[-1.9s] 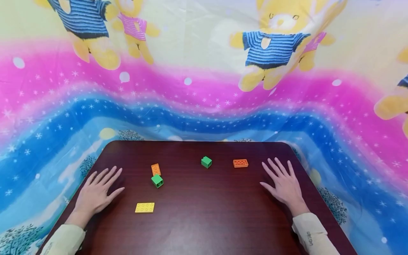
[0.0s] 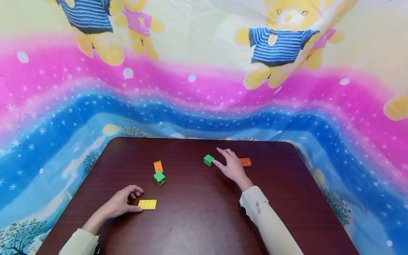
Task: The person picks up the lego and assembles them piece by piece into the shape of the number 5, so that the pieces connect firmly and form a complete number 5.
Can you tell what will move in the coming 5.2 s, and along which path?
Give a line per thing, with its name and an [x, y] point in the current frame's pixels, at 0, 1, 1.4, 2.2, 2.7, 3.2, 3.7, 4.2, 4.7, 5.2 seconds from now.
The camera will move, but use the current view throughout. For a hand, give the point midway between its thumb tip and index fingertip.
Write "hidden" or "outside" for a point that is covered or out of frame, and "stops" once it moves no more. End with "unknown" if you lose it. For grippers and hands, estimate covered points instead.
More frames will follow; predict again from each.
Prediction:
yellow lego plate: [147, 205] [147, 204] [148, 204] [165, 200] [184, 198] [193, 199] stops
left hand: [145, 202] [144, 205] [145, 205] [161, 201] [181, 200] [189, 201] stops
right hand: [217, 155] [210, 160] stops

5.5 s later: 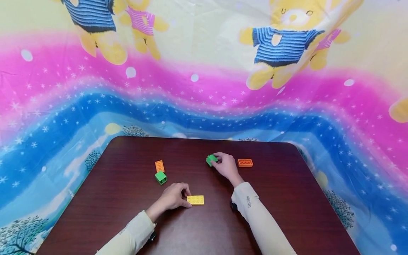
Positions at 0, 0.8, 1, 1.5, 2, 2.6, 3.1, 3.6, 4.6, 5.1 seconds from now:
green square lego brick: [211, 160] [211, 165] [210, 167] [211, 173] [210, 179] [208, 187] [205, 191] [204, 196] stops
right hand: [214, 158] [213, 165] [213, 167] [213, 174] [212, 180] [210, 188] [208, 194] [207, 199] [204, 200] [203, 200]

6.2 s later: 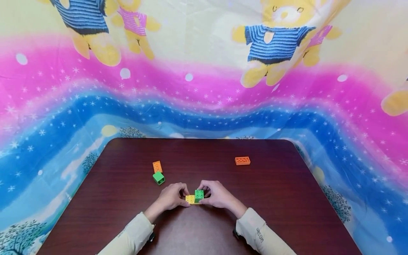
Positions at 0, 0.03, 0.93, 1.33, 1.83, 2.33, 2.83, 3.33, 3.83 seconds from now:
right hand: [200, 199] [200, 199] [198, 200] [199, 200] [199, 200] [198, 199] [198, 199] [216, 180] [245, 159]

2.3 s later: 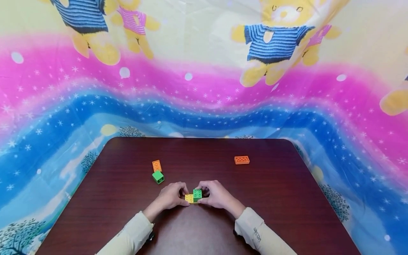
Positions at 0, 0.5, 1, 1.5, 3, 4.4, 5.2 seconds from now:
right hand: [197, 198] [197, 198] [216, 180] [245, 159] [247, 162] [242, 161] [242, 161]

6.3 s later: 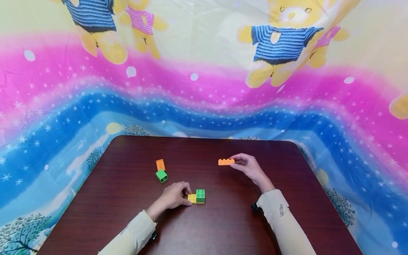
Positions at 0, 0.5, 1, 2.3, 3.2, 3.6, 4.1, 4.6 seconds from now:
orange rectangular lego brick: [226, 162] [223, 164] [221, 167] [212, 172] [204, 185] [201, 188] [200, 190] [198, 191]
right hand: [233, 162] [230, 165] [227, 167] [218, 174] [209, 186] [206, 189] [205, 191] [203, 191]

